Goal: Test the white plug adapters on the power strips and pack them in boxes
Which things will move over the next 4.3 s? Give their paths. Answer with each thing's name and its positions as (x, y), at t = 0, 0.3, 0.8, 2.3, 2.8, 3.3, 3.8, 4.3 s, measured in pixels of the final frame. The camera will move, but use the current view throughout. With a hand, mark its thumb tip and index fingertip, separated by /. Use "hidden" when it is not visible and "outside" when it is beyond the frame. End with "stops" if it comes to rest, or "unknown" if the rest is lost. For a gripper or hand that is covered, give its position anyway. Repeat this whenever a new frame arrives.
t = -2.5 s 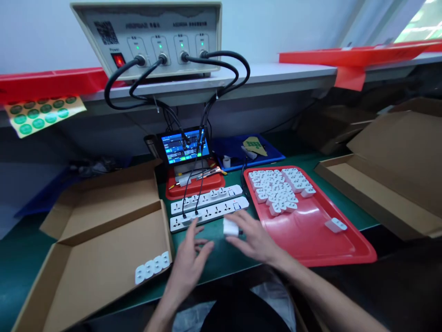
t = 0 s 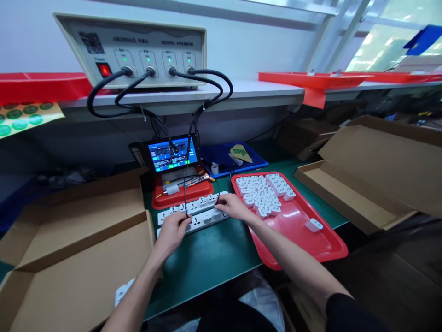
black test cable with USB plug: (186, 215) (204, 208) (204, 208) stops
white plug adapter: hidden hidden hidden (184, 230) hidden hidden hidden (107, 304)
white plug adapter: hidden hidden hidden (191, 229) hidden hidden hidden (99, 311)
white plug adapter: hidden hidden hidden hidden hidden hidden (265, 205) (207, 231)
white plug adapter: hidden hidden hidden hidden hidden (280, 208) (305, 217) (235, 219)
left hand: (190, 217)/(191, 224) (206, 211)/(207, 215) (206, 210)/(207, 214) (186, 229)/(182, 216) unknown
right hand: (214, 207)/(215, 208) (218, 208)/(219, 210) (218, 210)/(219, 212) (189, 230)/(184, 222) (253, 214)/(248, 211) (279, 210)/(279, 207) (306, 211)/(299, 204) (238, 224)/(232, 211)

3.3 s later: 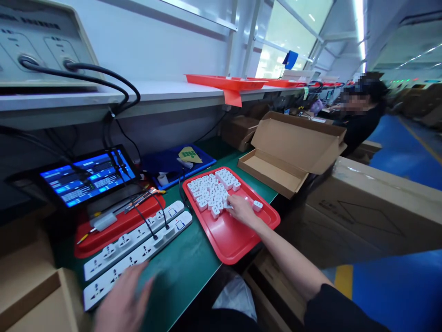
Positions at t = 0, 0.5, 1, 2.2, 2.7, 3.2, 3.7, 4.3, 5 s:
black test cable with USB plug: (155, 236) (155, 236) (155, 236) (155, 236) (142, 239) (92, 281) (97, 279) (102, 279) (102, 279)
black test cable with USB plug: (167, 226) (167, 226) (167, 226) (167, 226) (167, 225) (140, 248) (124, 260) stops
white plug adapter: (158, 243) (158, 243) (158, 243) (158, 243) (158, 243) (158, 243) (153, 248) (147, 254) (146, 261)
white plug adapter: (170, 233) (170, 233) (170, 233) (170, 233) hidden hidden hidden (168, 234) (152, 259)
white plug adapter: hidden (216, 206) (150, 268) (106, 284) (107, 286) stops
white plug adapter: (229, 205) (246, 209) (182, 238) (127, 273) stops
left hand: (170, 269)/(169, 253) (216, 215)/(221, 212) (150, 269)/(146, 246) (116, 279)/(116, 268) (146, 242)/(149, 244) (99, 280)/(102, 286) (101, 284)/(104, 287) (141, 261)/(145, 249) (136, 266)/(135, 248)
right hand: (229, 207)/(228, 204) (245, 203)/(240, 197) (186, 243)/(177, 231) (174, 228)/(177, 229) (169, 230)/(168, 231) (143, 250)/(142, 253) (127, 264)/(128, 265) (172, 238)/(164, 233) (146, 266)/(140, 259)

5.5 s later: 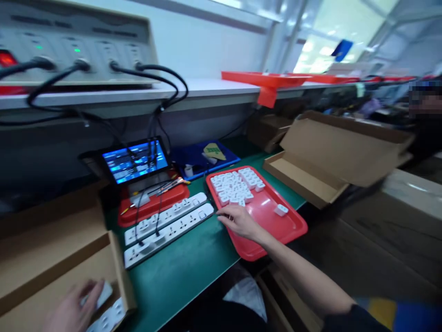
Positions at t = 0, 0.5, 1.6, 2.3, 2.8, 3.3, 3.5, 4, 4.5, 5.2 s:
black test cable with USB plug: (141, 243) (141, 243) (141, 243) (141, 243) (138, 243) (158, 230) (176, 219) (178, 216) (181, 219) (181, 219)
black test cable with USB plug: (157, 232) (157, 232) (157, 232) (157, 232) (158, 232) (193, 207) (194, 208) (193, 210) stops
white plug adapter: (160, 240) hidden hidden hidden hidden hidden hidden hidden hidden (153, 246)
white plug adapter: hidden (243, 200) (198, 215) (192, 217) (193, 219) stops
right hand: (221, 216)/(217, 215) (242, 204)/(244, 198) (200, 217)/(194, 211) (199, 220)/(190, 218) (159, 239)/(160, 234) (193, 213)/(195, 214) (194, 214)/(196, 215) (194, 216)/(196, 217) (186, 219)/(187, 220) (149, 245)/(143, 234)

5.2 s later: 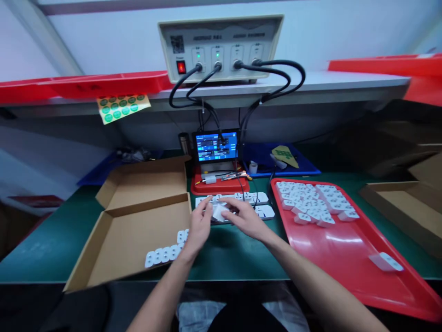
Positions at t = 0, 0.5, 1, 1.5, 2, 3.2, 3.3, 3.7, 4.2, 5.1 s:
white plug adapter: hidden hidden hidden (305, 208) (228, 204) (209, 210) (209, 212) (209, 217) stops
white plug adapter: hidden hidden (328, 212) (352, 224) (264, 217) (218, 216) hidden hidden hidden hidden
right hand: (222, 210)/(217, 201) (274, 218)/(267, 215) (333, 220)/(331, 213) (368, 222)/(355, 214) (270, 216)/(260, 207) (254, 206)/(257, 210) (256, 205)/(259, 207) (251, 205)/(254, 208) (251, 207)/(253, 208) (257, 200)/(256, 200)

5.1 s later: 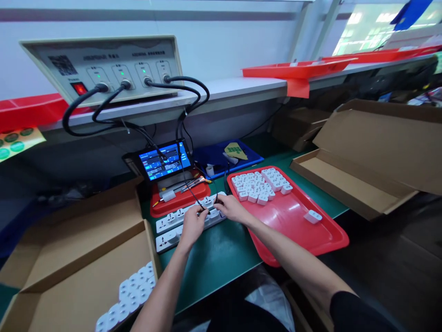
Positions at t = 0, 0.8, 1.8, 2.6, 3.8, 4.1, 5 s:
black test cable with USB plug: (203, 208) (212, 207) (213, 213) (213, 213) (211, 207) stops
white plug adapter: hidden hidden (107, 260) (117, 297) hidden hidden hidden
left hand: (207, 210)/(208, 213) (213, 212)/(214, 214) (107, 256)/(103, 248) (119, 286)/(121, 294) (213, 213)/(214, 216) stops
right hand: (215, 206)/(215, 206) (223, 206)/(222, 206) (223, 209)/(223, 210) (221, 209)/(222, 210) (222, 208)/(222, 209) (221, 208)/(222, 210) (208, 211)/(216, 214)

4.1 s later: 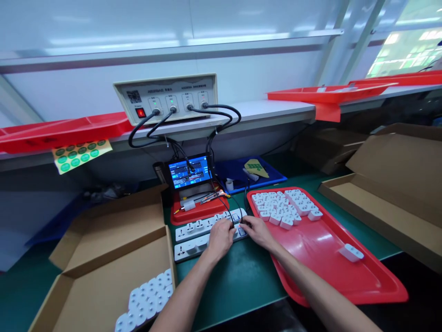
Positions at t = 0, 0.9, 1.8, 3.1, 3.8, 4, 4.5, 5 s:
black test cable with USB plug: (232, 223) (232, 223) (183, 234) (185, 238) (187, 239) (185, 238) (184, 235) hidden
black test cable with USB plug: (242, 219) (235, 219) (211, 230) (201, 236) stops
white plug adapter: (236, 232) hidden hidden hidden (231, 232) (232, 232) (287, 220) (349, 250)
left hand: (234, 229)/(234, 231) (232, 230)/(234, 228) (189, 237)/(188, 243) (189, 241)/(188, 246) (189, 243)/(190, 246) (188, 241)/(189, 244) (189, 239)/(187, 242) unknown
right hand: (242, 224)/(242, 227) (231, 224)/(238, 229) (211, 235)/(212, 237) (203, 241)/(204, 240) (228, 235)/(223, 225) (232, 236)/(228, 231) (286, 214)/(283, 213) (354, 254)/(348, 246)

